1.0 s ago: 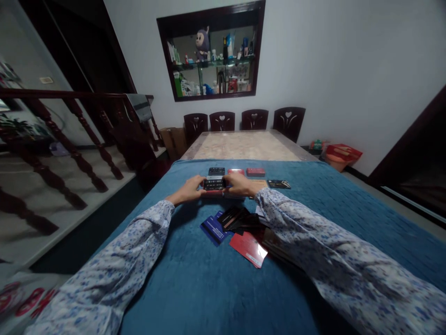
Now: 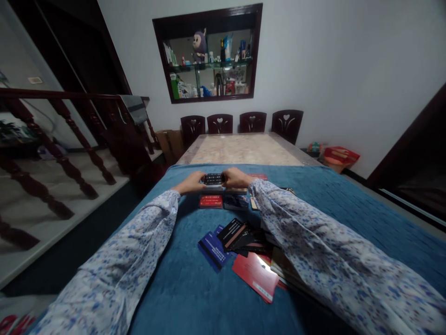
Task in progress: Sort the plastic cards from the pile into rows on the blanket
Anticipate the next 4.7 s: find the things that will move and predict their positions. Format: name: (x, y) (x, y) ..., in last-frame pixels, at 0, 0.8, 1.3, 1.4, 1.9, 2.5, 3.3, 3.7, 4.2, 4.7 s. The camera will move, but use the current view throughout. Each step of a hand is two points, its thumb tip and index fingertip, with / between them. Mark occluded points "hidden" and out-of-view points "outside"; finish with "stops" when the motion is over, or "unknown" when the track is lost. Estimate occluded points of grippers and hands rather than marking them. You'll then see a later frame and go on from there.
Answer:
left hand: (205, 186)/(208, 181) (206, 179)/(209, 177) (207, 180)/(210, 176) (207, 180)/(211, 177) (207, 181)/(210, 179) (207, 182)/(210, 179) (204, 180)/(211, 173) (208, 177)/(210, 177) (210, 184)/(212, 186) (216, 199)/(218, 202)
right hand: (224, 185)/(224, 182) (224, 179)/(224, 176) (223, 179)/(223, 175) (223, 180)/(224, 176) (224, 181)/(223, 178) (227, 180)/(223, 177) (224, 178)/(222, 173) (227, 176)/(224, 176) (229, 183)/(226, 183) (236, 192)/(234, 193)

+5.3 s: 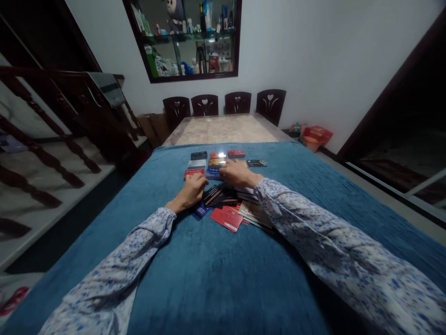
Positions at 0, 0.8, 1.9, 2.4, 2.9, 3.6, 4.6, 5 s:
red card with gold emblem: (227, 219) (227, 219) (225, 218) (222, 222) (223, 223) (222, 222) (223, 208) (223, 206)
left hand: (203, 185)/(208, 187) (210, 207)/(216, 206) (212, 225)/(219, 226) (215, 231)/(220, 223) (216, 234)/(213, 236) (216, 229)/(215, 231) (211, 215)/(218, 204) (211, 216)/(217, 198)
right hand: (223, 177)/(221, 179) (231, 199)/(230, 198) (230, 233)/(228, 218) (233, 233)/(228, 227) (232, 234)/(230, 226) (233, 225)/(230, 222) (235, 212)/(227, 200) (234, 212)/(227, 194)

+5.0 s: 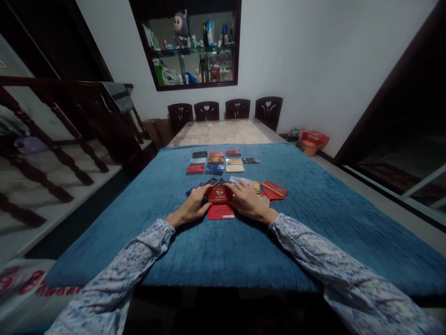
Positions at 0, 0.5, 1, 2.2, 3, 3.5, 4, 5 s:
red card with gold emblem: (220, 195) (220, 193) (220, 194) (219, 181) (217, 170) (216, 164) (217, 158) (216, 153)
left hand: (210, 203)/(214, 188) (211, 203)/(213, 187) (211, 203)/(214, 190) (210, 189)/(213, 180) (209, 177)/(211, 169) (210, 172)/(211, 166) (209, 166)/(211, 160) (211, 158)/(212, 155)
right hand: (229, 201)/(223, 185) (230, 201)/(225, 186) (229, 202)/(227, 188) (228, 189)/(228, 182) (225, 177)/(226, 171) (224, 171)/(224, 165) (223, 165)/(225, 160) (223, 157)/(223, 153)

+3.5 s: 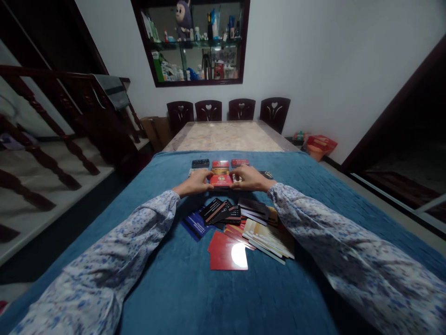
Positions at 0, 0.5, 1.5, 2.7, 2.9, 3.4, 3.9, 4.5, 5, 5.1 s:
red card with gold emblem: (221, 180) (221, 171) (220, 163) stops
left hand: (212, 187)/(214, 178) (211, 178)/(214, 171) (213, 168)/(214, 163) (213, 168)/(214, 165) (213, 168)/(214, 166) (213, 169)/(215, 167) (210, 168)/(215, 165) (211, 161)/(215, 161) (216, 171)/(219, 174) (216, 173)/(220, 176)
right hand: (230, 187)/(229, 178) (229, 179)/(230, 171) (228, 167)/(228, 162) (227, 168)/(227, 166) (228, 168)/(227, 166) (228, 168)/(228, 166) (229, 167)/(229, 165) (231, 162)/(228, 162) (235, 166)/(235, 168) (237, 167)/(236, 170)

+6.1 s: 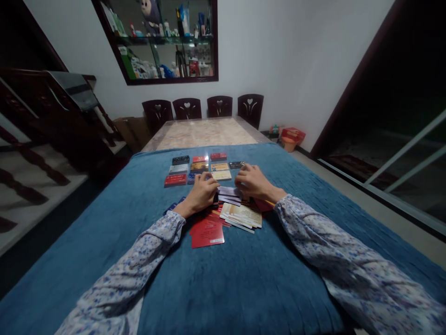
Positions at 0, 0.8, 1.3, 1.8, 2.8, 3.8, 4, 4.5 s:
left hand: (216, 189)/(222, 190) (226, 198)/(227, 196) (229, 200)/(230, 198) (231, 202)/(233, 201) (225, 199)/(229, 198) (218, 195)/(226, 186) (218, 195)/(226, 186) (220, 196)/(226, 181)
right hand: (237, 184)/(236, 186) (238, 198)/(234, 194) (238, 206)/(235, 196) (243, 203)/(240, 197) (245, 194)/(242, 196) (244, 193)/(237, 183) (244, 193)/(235, 182) (241, 194)/(237, 179)

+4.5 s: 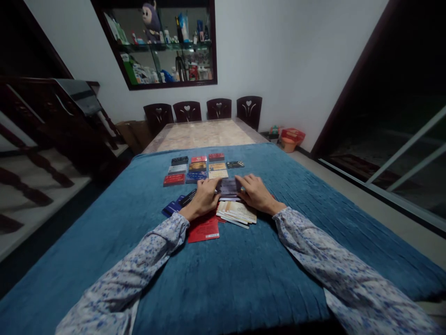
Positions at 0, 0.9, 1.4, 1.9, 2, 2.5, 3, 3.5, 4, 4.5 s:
pale lavender card: (229, 185) (227, 188) (225, 188) (217, 188) (215, 187) (203, 185) (190, 181) (182, 177) (178, 172) (178, 169)
left hand: (217, 194)/(223, 180) (217, 195)/(220, 185) (215, 195)/(216, 186) (206, 195)/(209, 186) (205, 195)/(207, 186) (193, 193)/(196, 184) (180, 189)/(183, 180) (173, 184)/(176, 177) (170, 179)/(173, 171) (170, 175)/(173, 169)
right hand: (238, 192)/(233, 178) (237, 195)/(235, 185) (235, 195)/(232, 186) (227, 194)/(224, 184) (225, 193)/(223, 184) (213, 191)/(211, 183) (199, 187)/(199, 180) (190, 182)/(190, 176) (187, 177)/(187, 170) (185, 174)/(186, 169)

